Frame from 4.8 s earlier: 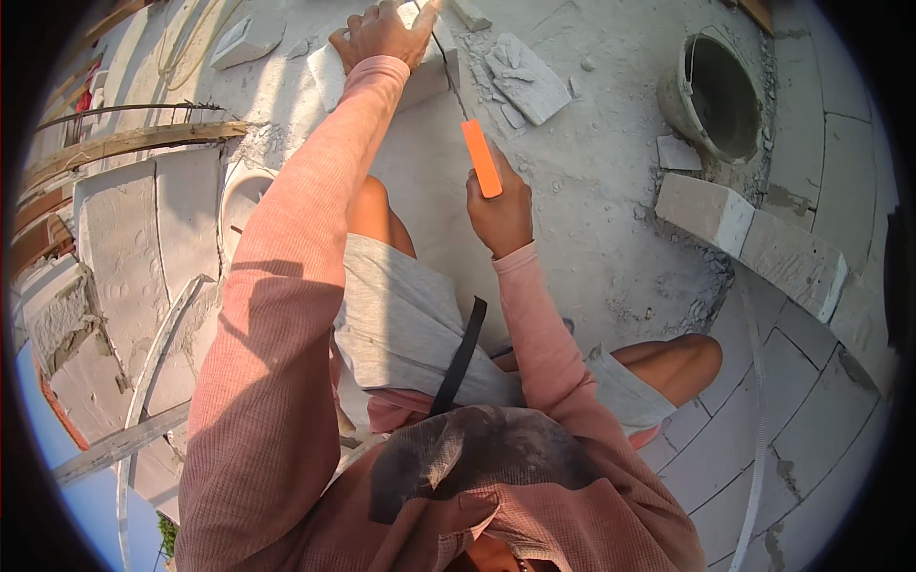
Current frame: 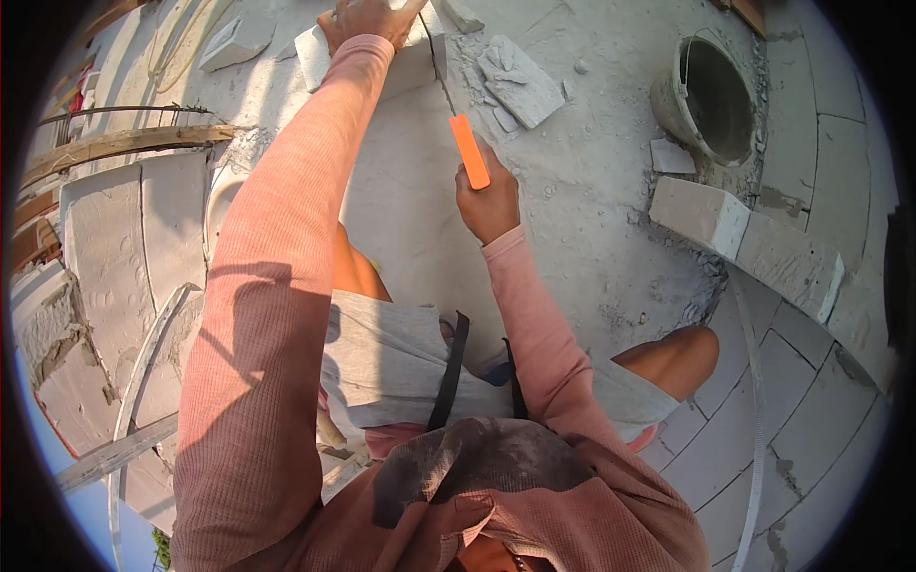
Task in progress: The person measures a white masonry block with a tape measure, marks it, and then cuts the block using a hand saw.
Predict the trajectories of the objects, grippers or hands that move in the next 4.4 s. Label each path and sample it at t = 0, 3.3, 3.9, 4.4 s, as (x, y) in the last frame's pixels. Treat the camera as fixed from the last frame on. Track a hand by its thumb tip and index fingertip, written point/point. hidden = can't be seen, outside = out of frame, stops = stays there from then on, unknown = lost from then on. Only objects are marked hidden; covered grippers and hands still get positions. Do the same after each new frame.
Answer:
hand saw with orange handle: (454, 113) (460, 129) (470, 131) (496, 145)
right hand: (468, 194)/(478, 155) (472, 201)/(483, 161) (491, 182)/(488, 160) (522, 216)/(525, 186)

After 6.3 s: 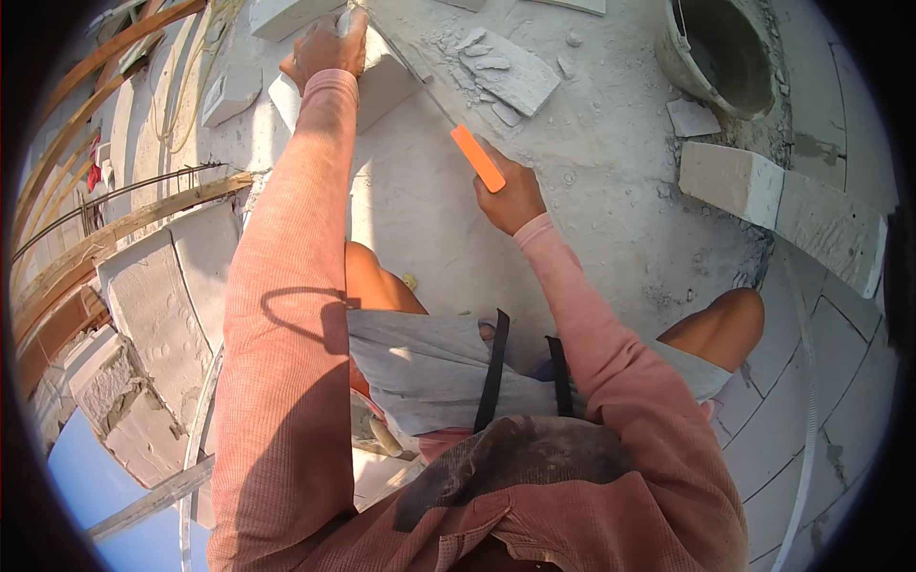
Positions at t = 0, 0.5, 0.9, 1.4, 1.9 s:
hand saw with orange handle: (451, 123) (444, 109) (454, 133) (446, 114) (484, 150)
right hand: (483, 184)/(480, 141) (476, 174)/(473, 126) (488, 201)/(488, 152) (472, 177)/(471, 129) (524, 221)/(520, 177)

